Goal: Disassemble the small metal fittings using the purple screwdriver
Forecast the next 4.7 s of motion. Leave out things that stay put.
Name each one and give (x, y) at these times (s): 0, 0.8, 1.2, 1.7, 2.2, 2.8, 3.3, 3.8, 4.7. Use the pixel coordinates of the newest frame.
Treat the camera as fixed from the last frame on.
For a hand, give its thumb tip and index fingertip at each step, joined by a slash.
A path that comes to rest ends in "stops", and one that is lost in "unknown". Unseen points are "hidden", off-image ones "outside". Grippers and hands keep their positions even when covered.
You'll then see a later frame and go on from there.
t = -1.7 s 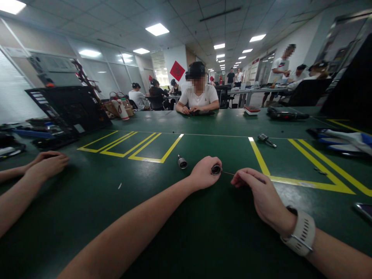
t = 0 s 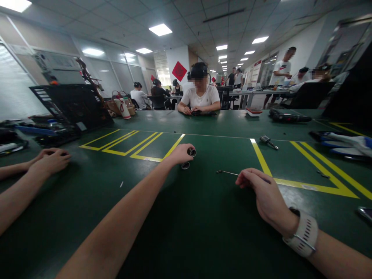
purple screwdriver: (246, 176) (248, 177) (248, 176) (256, 171) (298, 140) (345, 120) (324, 132) (269, 161) (276, 237)
metal socket fitting with shaft: (191, 152) (193, 149) (195, 145) (218, 160) (240, 163) (300, 180) stops
metal socket fitting with shaft: (185, 165) (185, 165) (185, 165) (185, 165) (185, 165) (185, 165) (185, 165) (179, 168) (225, 209)
left hand: (192, 158)/(195, 151) (195, 155)/(192, 150) (201, 149)/(201, 144) (223, 165)/(221, 159) (255, 170)/(254, 161) (321, 192)/(319, 188) (244, 158)/(245, 152) (182, 174)/(187, 164) (234, 209)/(225, 210)
right hand: (242, 171)/(239, 178) (240, 171)/(239, 178) (243, 170)/(240, 177) (252, 162)/(249, 167) (313, 131)/(303, 133) (359, 120)/(362, 116) (331, 130)/(334, 129) (271, 155)/(271, 159) (258, 225)/(259, 251)

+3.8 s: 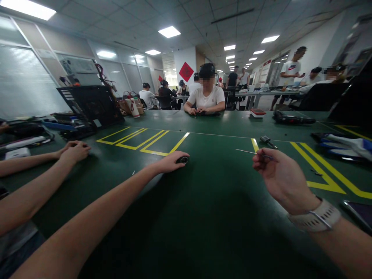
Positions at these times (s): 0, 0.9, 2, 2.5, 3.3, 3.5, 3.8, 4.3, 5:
purple screwdriver: (259, 154) (255, 210) (245, 200) (245, 201) (245, 200) (250, 207) (245, 203) stops
metal socket fitting with shaft: (183, 160) (218, 190) (215, 189) (214, 188) (216, 188) (215, 187) (217, 191) (216, 191) (211, 185)
left hand: (185, 167)/(190, 158) (228, 195)/(220, 195) (222, 193)/(220, 194) (223, 192)/(219, 194) (223, 191)/(219, 193) (220, 190)/(219, 192) (220, 193)/(220, 196) (218, 193)/(219, 195) (211, 185)/(214, 187)
right hand: (261, 150)/(260, 152) (242, 200)/(242, 221) (247, 190)/(241, 206) (247, 189)/(242, 206) (244, 190)/(237, 205) (241, 195)/(234, 201) (244, 194)/(240, 201) (244, 192)/(239, 198) (244, 194)/(240, 202)

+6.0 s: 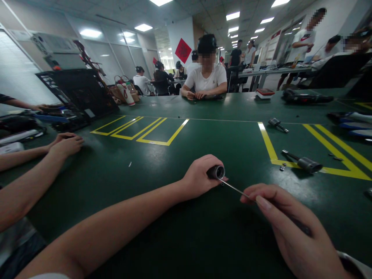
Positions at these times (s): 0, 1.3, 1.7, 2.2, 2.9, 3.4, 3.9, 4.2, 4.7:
purple screwdriver: (262, 205) (257, 202) (253, 191) (253, 192) (254, 196) (253, 194) (253, 194) (255, 195) (259, 196)
metal socket fitting with shaft: (217, 172) (218, 185) (217, 183) (218, 184) (218, 184) (216, 181) (217, 181) (217, 179) (214, 175)
left hand: (227, 181)/(222, 172) (220, 184)/(220, 185) (221, 183)/(220, 185) (220, 183)/(220, 185) (219, 183)/(220, 184) (219, 181)/(219, 183) (216, 180)/(218, 182) (215, 179)/(217, 180) (216, 177)/(217, 175)
right hand: (258, 200)/(249, 201) (248, 194)/(242, 200) (253, 180)/(247, 189) (253, 180)/(246, 188) (251, 187)/(243, 195) (252, 183)/(244, 191) (252, 182)/(245, 191) (254, 185)/(248, 193) (253, 187)/(248, 197)

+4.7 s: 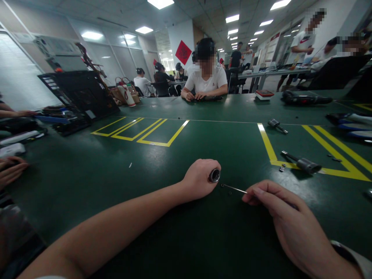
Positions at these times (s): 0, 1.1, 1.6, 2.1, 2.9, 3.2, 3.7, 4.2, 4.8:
purple screwdriver: (259, 197) (259, 202) (260, 206) (257, 195) (257, 194) (262, 191) (264, 184) stops
metal socket fitting with shaft: (214, 176) (218, 184) (219, 186) (219, 186) (219, 188) (217, 180) (217, 181) (217, 182) hidden
left hand: (216, 177)/(217, 176) (220, 185)/(221, 184) (220, 186)/(221, 187) (221, 188)/(222, 188) (222, 190)/(222, 190) (219, 185)/(220, 183) (222, 193)/(221, 187) (218, 187)/(224, 182) (239, 196)/(236, 189)
right hand: (252, 188)/(248, 197) (245, 196)/(239, 202) (244, 197)/(240, 206) (254, 181)/(249, 191) (253, 181)/(248, 192) (260, 180)/(259, 190) (265, 176)/(262, 180) (264, 175)/(261, 178) (262, 176)/(259, 178)

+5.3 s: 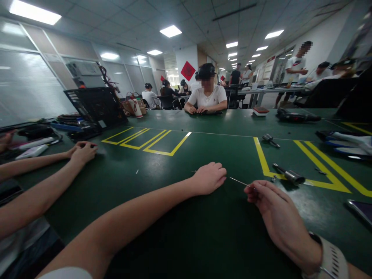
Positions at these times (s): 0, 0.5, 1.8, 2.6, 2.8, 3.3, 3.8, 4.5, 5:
purple screwdriver: (253, 188) (252, 188) (256, 189) (252, 189) (250, 193) (251, 192) (251, 193) (278, 223) (275, 246)
metal socket fitting with shaft: hidden hidden hidden hidden hidden hidden hidden (218, 211) (212, 201)
left hand: (225, 179)/(223, 178) (234, 155)/(231, 156) (249, 156)/(246, 158) (231, 213)/(227, 211) (233, 223)/(229, 220) (238, 244)/(233, 237) (246, 267)/(243, 245) (222, 219)/(228, 205) (211, 207)/(216, 188)
right hand: (252, 181)/(250, 186) (249, 182)/(246, 188) (252, 180)/(247, 185) (251, 184)/(248, 189) (250, 185)/(247, 192) (248, 186)/(246, 192) (248, 186)/(246, 194) (251, 193)/(267, 228) (247, 217)/(267, 257)

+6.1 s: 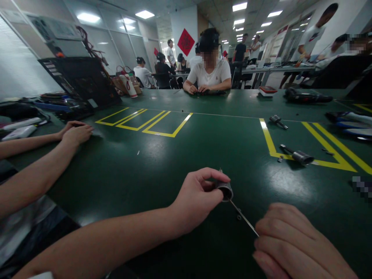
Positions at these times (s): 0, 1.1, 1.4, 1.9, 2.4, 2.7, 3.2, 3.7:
purple screwdriver: (259, 237) (296, 226) (288, 217) (263, 231) (274, 244) (270, 241) (262, 235) (258, 239)
metal socket fitting with shaft: (224, 190) (221, 188) (221, 188) (223, 188) (226, 188) (228, 189) (228, 194) (226, 198)
small metal nut: (239, 218) (239, 218) (239, 218) (238, 212) (231, 199) (232, 196) hidden hidden
left hand: (228, 195)/(231, 182) (225, 190)/(227, 179) (226, 188)/(227, 179) (226, 192)/(227, 178) (229, 196)/(230, 176) (231, 197)/(232, 178) (234, 200)/(235, 182) (230, 197)/(235, 189)
right hand: (259, 240)/(259, 262) (278, 198)/(288, 235) (273, 189)/(281, 222) (265, 222)/(272, 252) (276, 243)/(274, 263) (279, 239)/(274, 261) (262, 235)/(259, 254) (263, 240)/(257, 259)

